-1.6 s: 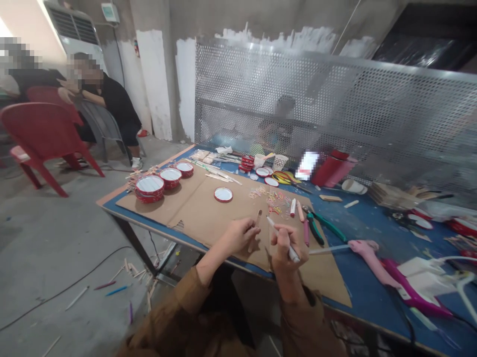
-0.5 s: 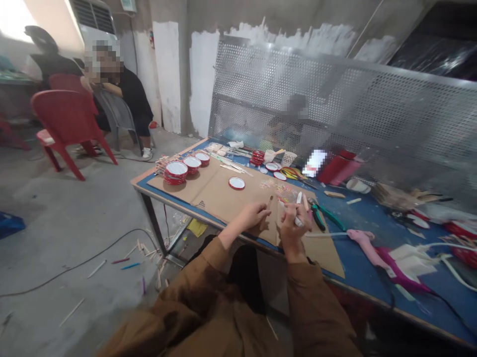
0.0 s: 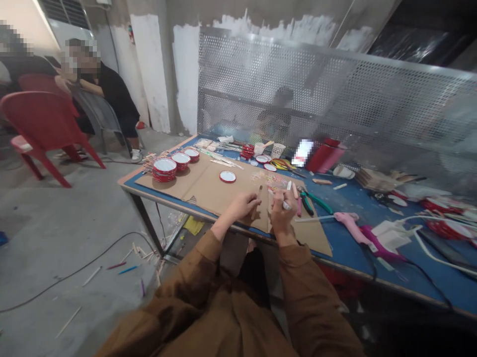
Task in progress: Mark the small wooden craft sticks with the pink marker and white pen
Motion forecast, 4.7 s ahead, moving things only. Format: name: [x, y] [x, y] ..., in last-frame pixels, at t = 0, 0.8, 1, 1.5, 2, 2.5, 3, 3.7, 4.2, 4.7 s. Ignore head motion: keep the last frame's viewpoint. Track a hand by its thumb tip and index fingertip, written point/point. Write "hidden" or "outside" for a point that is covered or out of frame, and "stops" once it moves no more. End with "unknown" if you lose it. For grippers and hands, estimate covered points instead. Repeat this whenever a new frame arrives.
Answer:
white marker pen: [281, 199] [280, 199] [281, 199] [284, 200] [281, 201] [270, 208] [279, 213] stops
right hand: [279, 190]/[273, 197] [279, 188]/[273, 195] [279, 188]/[273, 195] [282, 188]/[275, 196] [280, 190]/[273, 198] [266, 202]/[264, 200] [274, 202]/[269, 203] stops

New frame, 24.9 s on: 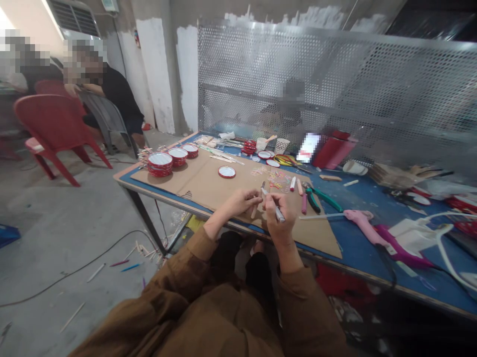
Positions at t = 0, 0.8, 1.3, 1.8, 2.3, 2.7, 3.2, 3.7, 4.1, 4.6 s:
white marker pen: [274, 205] [274, 205] [280, 205] [280, 205] [280, 206] [283, 213] [279, 206] [279, 208] [286, 200] [287, 195]
small wooden craft stick with dark tip: [260, 195] [260, 196] [260, 195] [260, 194] [256, 202] [257, 205] [258, 207] [255, 205] [262, 193] [255, 196]
left hand: [262, 199]/[255, 204] [262, 199]/[253, 204] [262, 199]/[254, 205] [261, 200]/[254, 205] [257, 207]/[251, 210] [256, 209]/[251, 212] [256, 210]/[250, 214] [256, 204]/[250, 210] [268, 193]/[260, 199] [261, 198]/[256, 203]
right hand: [268, 197]/[265, 197] [270, 198]/[265, 198] [276, 195]/[273, 198] [276, 194]/[274, 197] [275, 196]/[273, 199] [277, 205]/[278, 204] [274, 201]/[272, 198] [275, 204]/[273, 200] [285, 190]/[280, 190] [282, 184]/[279, 191]

